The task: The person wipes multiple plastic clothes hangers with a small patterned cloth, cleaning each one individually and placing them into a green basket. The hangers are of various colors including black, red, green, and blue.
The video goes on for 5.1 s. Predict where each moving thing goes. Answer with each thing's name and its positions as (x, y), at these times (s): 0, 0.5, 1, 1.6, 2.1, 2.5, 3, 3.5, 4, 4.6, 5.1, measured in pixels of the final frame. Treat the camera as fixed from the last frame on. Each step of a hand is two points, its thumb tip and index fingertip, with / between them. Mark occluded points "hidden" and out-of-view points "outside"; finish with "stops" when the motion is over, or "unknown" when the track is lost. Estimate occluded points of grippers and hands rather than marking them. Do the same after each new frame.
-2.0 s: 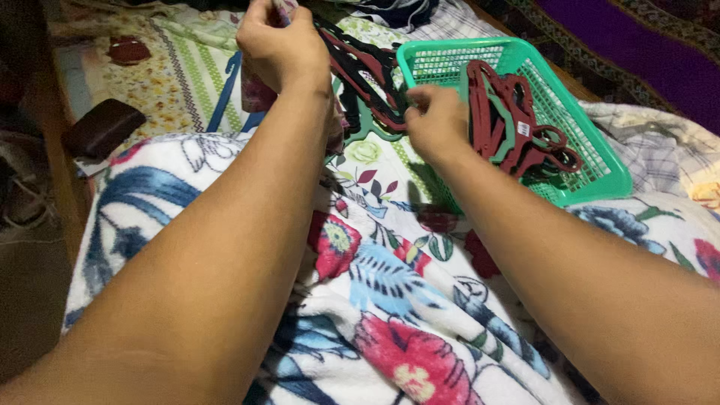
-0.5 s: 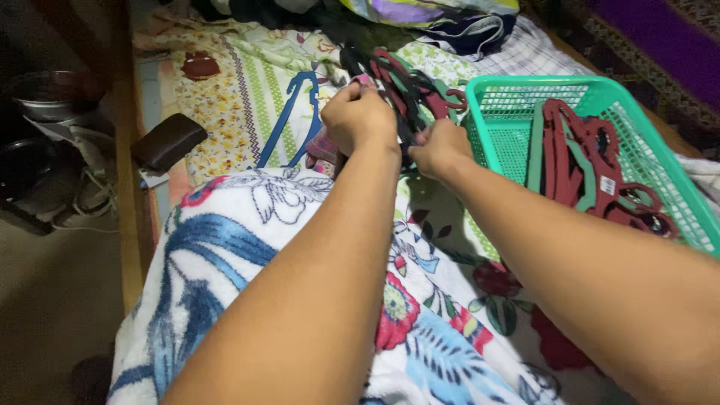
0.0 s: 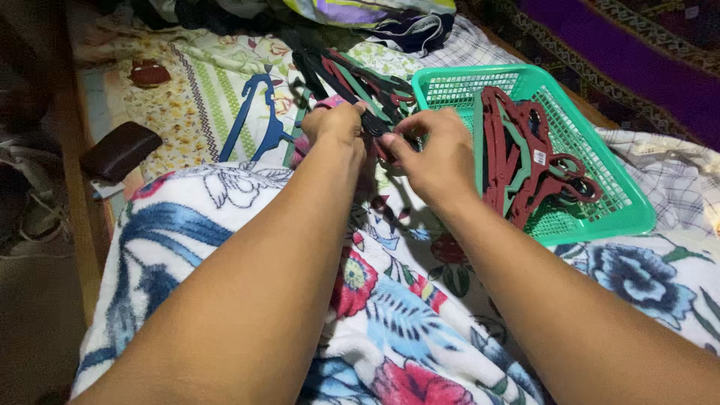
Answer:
pink patterned cloth: (315, 124) (391, 160) (384, 138) (380, 145) (375, 153) (357, 130) (403, 141) (405, 144) (416, 135) (384, 118) (360, 105)
black plastic hanger: (366, 101) (417, 97) (413, 92) (409, 101) (407, 108) (388, 120) (427, 100) (446, 89) (449, 85) (420, 111) (419, 122)
left hand: (354, 101)/(345, 103) (368, 99)/(369, 102) (466, 124)/(457, 119) (473, 112)/(448, 116) (477, 119)/(442, 125) (433, 93)/(402, 97) (498, 131)/(473, 145) (516, 138)/(491, 166) (516, 143)/(484, 149) (480, 111)/(446, 98) (432, 74)/(411, 88)
right hand: (387, 141)/(405, 133) (465, 124)/(459, 116) (464, 113)/(452, 108) (467, 130)/(444, 135) (464, 137)/(441, 143) (438, 151)/(422, 151) (490, 126)/(464, 124) (489, 127)/(469, 123) (496, 133)/(466, 134) (469, 166)/(448, 148) (473, 174)/(450, 160)

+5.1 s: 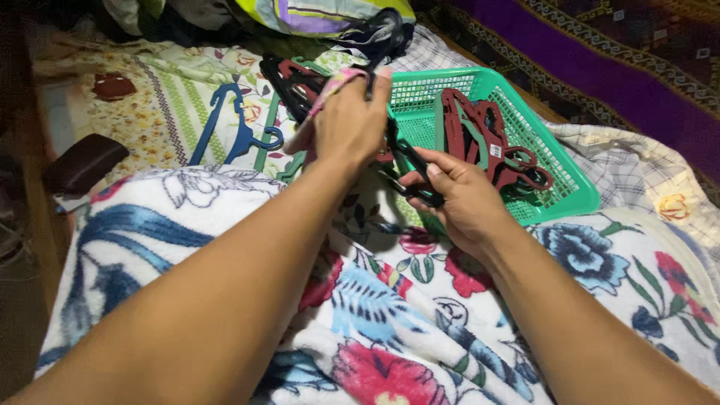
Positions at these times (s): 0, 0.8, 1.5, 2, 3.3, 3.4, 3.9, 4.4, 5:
pink patterned cloth: (321, 104) (324, 105) (349, 151) (377, 112) (317, 92) (291, 90) (321, 107) (329, 107) (346, 115)
black plastic hanger: (377, 118) (371, 125) (364, 136) (394, 129) (398, 116) (400, 123) (393, 136) (395, 140) (404, 137)
left hand: (385, 72)/(369, 87) (368, 76)/(361, 90) (353, 90)/(362, 100) (394, 112)/(391, 109) (310, 70)/(323, 84) (342, 52)/(347, 71) (379, 76)/(367, 108) (393, 80)/(373, 118) (420, 98)/(394, 135)
right hand: (430, 166)/(410, 154) (420, 175)/(401, 159) (405, 201)/(390, 180) (398, 113)/(398, 117) (424, 88)/(419, 93) (420, 94)/(412, 98) (403, 111)/(406, 127) (404, 116)/(401, 134) (413, 112)/(407, 128)

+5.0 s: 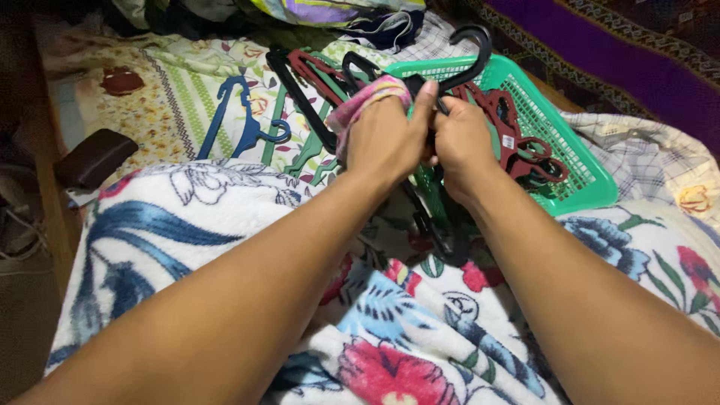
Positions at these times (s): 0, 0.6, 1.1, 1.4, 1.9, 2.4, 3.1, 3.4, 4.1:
pink patterned cloth: (354, 107) (330, 98) (355, 86) (325, 80) (372, 117) (349, 107) (367, 119) (324, 107) (405, 139)
black plastic hanger: (414, 129) (404, 142) (423, 125) (410, 137) (426, 122) (398, 101) (430, 82) (402, 91) (466, 87)
left hand: (431, 88)/(403, 127) (383, 60)/(366, 94) (416, 72)/(410, 98) (372, 51)/(355, 84) (365, 76)/(366, 83) (327, 58)/(322, 59) (417, 118)/(411, 122) (375, 89)/(370, 101) (466, 151)/(452, 161)
right hand: (423, 103)/(417, 119) (415, 117)/(418, 133) (446, 89)/(432, 91) (432, 110)/(432, 126) (462, 105)/(438, 107) (426, 171)/(405, 157) (433, 121)/(418, 117) (414, 143)/(399, 144) (494, 85)/(444, 97)

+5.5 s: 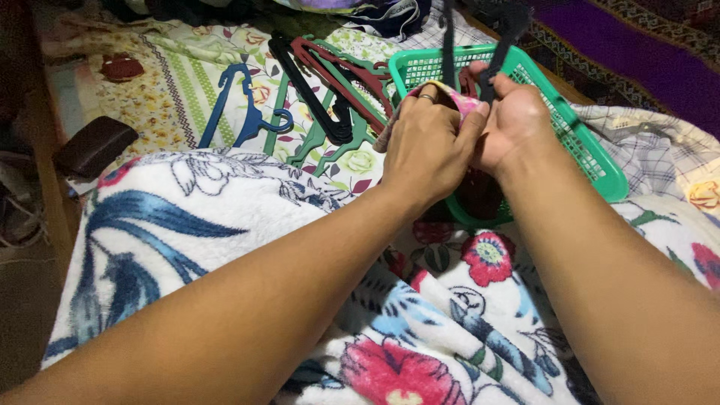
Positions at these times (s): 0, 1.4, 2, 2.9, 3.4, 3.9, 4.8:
pink patterned cloth: (433, 101) (408, 71) (384, 70) (378, 136) (380, 109) (383, 163) (388, 142)
black plastic hanger: (475, 62) (425, 57) (408, 71) (386, 66) (403, 73) (430, 74) (449, 81)
left hand: (485, 109)/(466, 134) (446, 77)/(435, 110) (449, 60)/(426, 97) (360, 66)/(355, 77) (358, 68)/(371, 78) (388, 66)/(394, 86) (389, 58)/(407, 74)
right hand: (499, 72)/(477, 67) (444, 112)/(419, 112) (418, 147)/(403, 133) (408, 157)/(445, 98) (474, 115)/(422, 96) (419, 109)/(405, 85) (400, 87)/(407, 73)

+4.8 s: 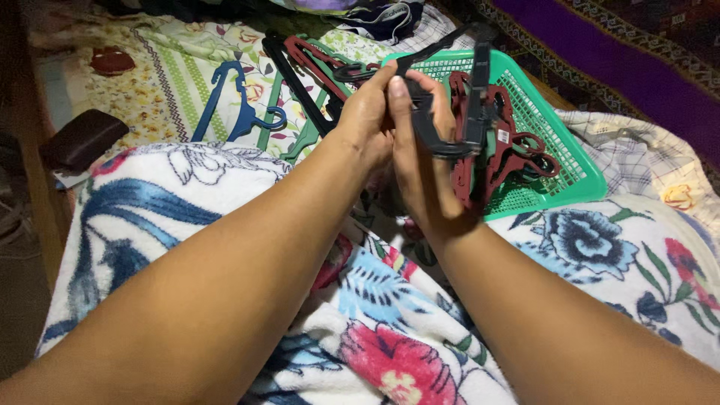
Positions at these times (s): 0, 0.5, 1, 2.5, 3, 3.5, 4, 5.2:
pink patterned cloth: (383, 142) (386, 131) (373, 98) (391, 114) (396, 133) (397, 126) (394, 109) (407, 126)
black plastic hanger: (444, 84) (474, 64) (470, 91) (471, 106) (487, 104) (489, 104) (478, 101) (494, 95)
left hand: (387, 61)/(404, 76) (354, 74)/(366, 90) (405, 80)/(412, 93) (455, 115)/(426, 127) (482, 144)/(449, 169) (468, 139)/(438, 169) (454, 108)/(429, 116) (491, 133)/(465, 147)
right hand: (399, 88)/(405, 75) (476, 71)/(466, 63) (461, 116)/(445, 111) (468, 134)/(445, 126) (480, 130)/(462, 120) (469, 124)/(458, 102) (472, 127)/(456, 118) (491, 116)/(467, 105)

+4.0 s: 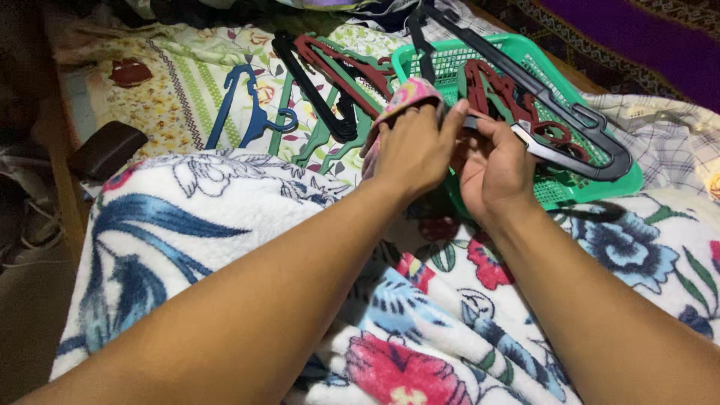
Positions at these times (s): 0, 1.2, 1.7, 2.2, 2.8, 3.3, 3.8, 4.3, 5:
pink patterned cloth: (399, 110) (413, 127) (406, 119) (401, 100) (417, 124) (408, 136) (418, 135) (408, 143) (413, 157)
black plastic hanger: (489, 96) (507, 87) (504, 88) (488, 91) (517, 86) (508, 88) (542, 92) (531, 99) (557, 106)
left hand: (462, 105)/(437, 114) (504, 130)/(477, 145) (488, 117)/(453, 139) (454, 101)/(435, 113) (503, 139)/(473, 139) (382, 79)/(387, 94) (409, 92)/(418, 75) (406, 90)/(408, 92) (428, 122)/(428, 113)
right hand: (484, 124)/(466, 114) (505, 110)/(478, 100) (489, 107)/(470, 95) (483, 121)/(460, 105) (508, 110)/(484, 98) (500, 110)/(475, 97) (536, 104)/(515, 88) (498, 99)/(483, 84) (499, 107)/(480, 105)

